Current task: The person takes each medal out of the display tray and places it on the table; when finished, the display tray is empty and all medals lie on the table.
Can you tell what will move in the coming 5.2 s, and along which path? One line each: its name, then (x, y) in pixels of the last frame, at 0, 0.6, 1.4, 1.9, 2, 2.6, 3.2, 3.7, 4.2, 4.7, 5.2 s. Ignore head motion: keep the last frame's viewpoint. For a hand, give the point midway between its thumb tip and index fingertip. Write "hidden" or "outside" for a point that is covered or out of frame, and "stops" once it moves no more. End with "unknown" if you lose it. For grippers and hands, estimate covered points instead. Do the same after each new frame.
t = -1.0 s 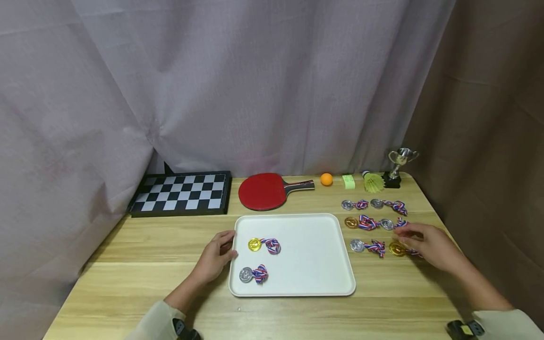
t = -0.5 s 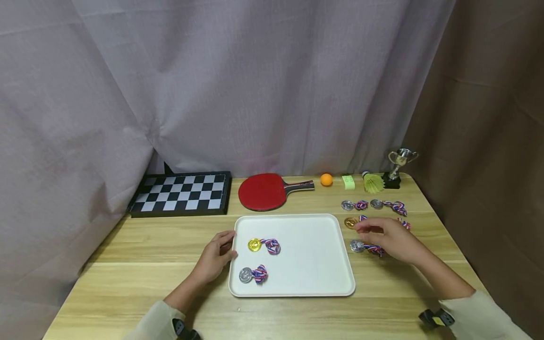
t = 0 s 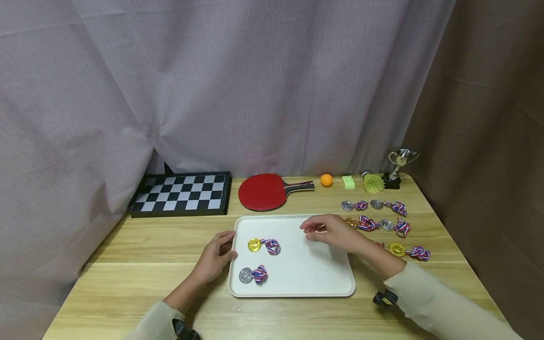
gold medal with striped ribbon: (261, 245) (261, 245) (259, 244) (261, 241) (262, 238) (284, 235) (337, 254) (368, 273) (369, 273) (369, 275) (376, 274)
right hand: (313, 232) (272, 235) (264, 244) (266, 241) (267, 239) (290, 232) (339, 248) (369, 267) (370, 268) (371, 267) (366, 259)

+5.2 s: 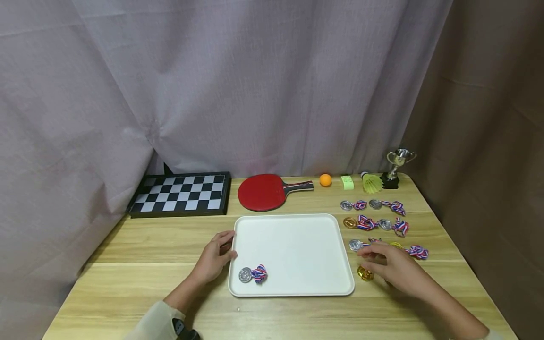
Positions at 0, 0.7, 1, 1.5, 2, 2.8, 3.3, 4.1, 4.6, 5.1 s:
silver medal with striped ribbon: (252, 275) (252, 275) (252, 275) (252, 275) (251, 272) (252, 272) (253, 266) (313, 266) (389, 267) (421, 277)
right hand: (365, 258) (305, 255) (275, 259) (255, 269) (257, 275) (260, 276) (259, 271) (316, 263) (389, 260) (421, 272)

